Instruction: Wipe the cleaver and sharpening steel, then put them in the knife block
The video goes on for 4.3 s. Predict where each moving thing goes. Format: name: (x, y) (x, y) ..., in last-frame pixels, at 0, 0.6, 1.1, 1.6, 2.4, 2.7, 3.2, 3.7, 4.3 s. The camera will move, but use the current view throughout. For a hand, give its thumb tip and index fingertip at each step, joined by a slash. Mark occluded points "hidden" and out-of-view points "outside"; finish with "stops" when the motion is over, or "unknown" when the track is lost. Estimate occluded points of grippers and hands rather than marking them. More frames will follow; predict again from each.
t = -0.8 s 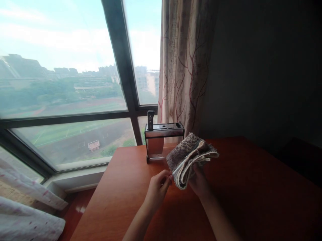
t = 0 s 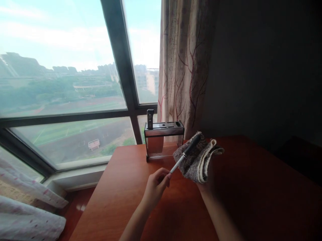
sharpening steel with black handle: (176, 166) (179, 176) (177, 170) (178, 170) (177, 172) (181, 176) (177, 170) (180, 177) (178, 172)
left hand: (171, 175)/(171, 179) (175, 179)/(176, 187) (171, 176)/(171, 180) (172, 178)/(174, 177) (171, 178)/(171, 179) (175, 179)/(176, 190) (170, 179)/(172, 172) (175, 178)/(178, 189) (174, 178)/(173, 183)
right hand: (213, 148)/(200, 143) (196, 162)/(194, 159) (196, 157)/(196, 153) (203, 157)/(200, 155) (199, 158)/(197, 156) (200, 161)/(196, 158) (196, 157)/(198, 151) (199, 161)/(196, 156) (197, 158)/(198, 152)

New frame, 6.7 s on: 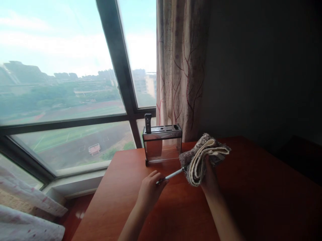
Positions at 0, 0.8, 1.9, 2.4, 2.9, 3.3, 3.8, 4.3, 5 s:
sharpening steel with black handle: (173, 175) (170, 175) (168, 173) (170, 176) (175, 180) (168, 171) (172, 175) (175, 176) (175, 176)
folded gray-brown cloth with cream edges: (202, 157) (199, 157) (199, 157) (202, 159) (204, 160) (202, 156) (204, 159) (200, 161) (193, 163)
left hand: (167, 180)/(166, 184) (164, 181)/(162, 181) (163, 177)/(161, 180) (165, 178)/(163, 186) (170, 180)/(170, 192) (163, 175)/(162, 175) (167, 178)/(167, 185) (171, 178)/(172, 188) (172, 181)/(172, 188)

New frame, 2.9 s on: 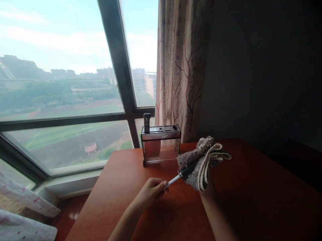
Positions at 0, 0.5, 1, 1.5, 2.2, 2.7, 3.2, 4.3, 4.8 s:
sharpening steel with black handle: (173, 181) (165, 171) (170, 176) (172, 177) (173, 177) (172, 180) (178, 180) stops
folded gray-brown cloth with cream edges: (202, 161) (200, 157) (202, 160) (198, 162) (191, 164) (194, 162) (198, 162) (199, 161) (200, 161)
left hand: (167, 181)/(167, 193) (161, 176)/(159, 175) (164, 179)/(165, 186) (169, 179)/(170, 188) (169, 182)/(169, 188) (172, 186)/(168, 189) (173, 186)/(172, 195) (173, 187)/(173, 194) (172, 184)/(171, 194)

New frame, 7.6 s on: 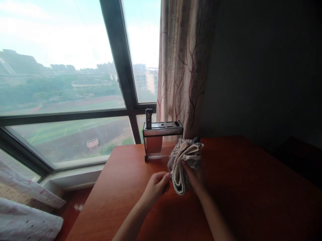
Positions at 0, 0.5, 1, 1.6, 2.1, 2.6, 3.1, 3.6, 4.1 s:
sharpening steel with black handle: (171, 173) (168, 161) (175, 171) (175, 171) (178, 173) (178, 169) (172, 176) (175, 172) (175, 170)
folded gray-brown cloth with cream edges: (184, 161) (192, 156) (193, 159) (186, 164) (188, 169) (189, 165) (188, 161) (186, 165) hidden
left hand: (171, 172)/(171, 185) (165, 168)/(168, 178) (171, 173)/(175, 188) (170, 174)/(173, 187) (171, 178)/(170, 185) (171, 177)/(171, 183) (169, 175)/(173, 184) stops
right hand: (182, 162)/(182, 159) (188, 160)/(191, 154) (184, 165)/(192, 157) (189, 162)/(187, 159) (191, 163)/(185, 166) (195, 159)/(189, 159) (185, 160)/(187, 157) (191, 159)/(185, 160) unknown

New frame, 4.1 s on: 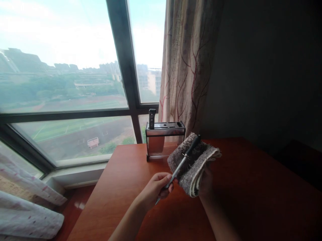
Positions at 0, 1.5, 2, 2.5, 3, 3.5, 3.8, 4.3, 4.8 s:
sharpening steel with black handle: (177, 170) (182, 167) (174, 176) (164, 186) (160, 185) (166, 185) (160, 184) (162, 186) (162, 178)
folded gray-brown cloth with cream edges: hidden (182, 167) (179, 176) (175, 186) (170, 199) (171, 196) (170, 199) (171, 198) (166, 191)
left hand: (172, 175)/(176, 184) (178, 185)/(184, 184) (156, 163)/(161, 162) (148, 160)/(151, 157) (148, 159)/(146, 159) (152, 163)/(153, 158) (142, 157)/(141, 157) (158, 163)/(154, 164) (156, 160)/(152, 154)

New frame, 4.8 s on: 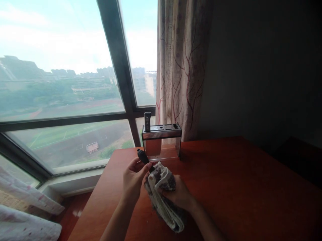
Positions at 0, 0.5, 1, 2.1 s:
sharpening steel with black handle: (158, 182) (162, 148) (160, 128) (159, 108)
folded gray-brown cloth with cream edges: (164, 195) (168, 178) (167, 180) (166, 181)
left hand: (152, 164)/(149, 158) (155, 123)/(152, 120) (158, 94)/(155, 91) (158, 77)/(156, 74)
right hand: (158, 191)/(158, 185) (166, 177)/(167, 173) (166, 177)/(165, 175) (164, 177)/(165, 175)

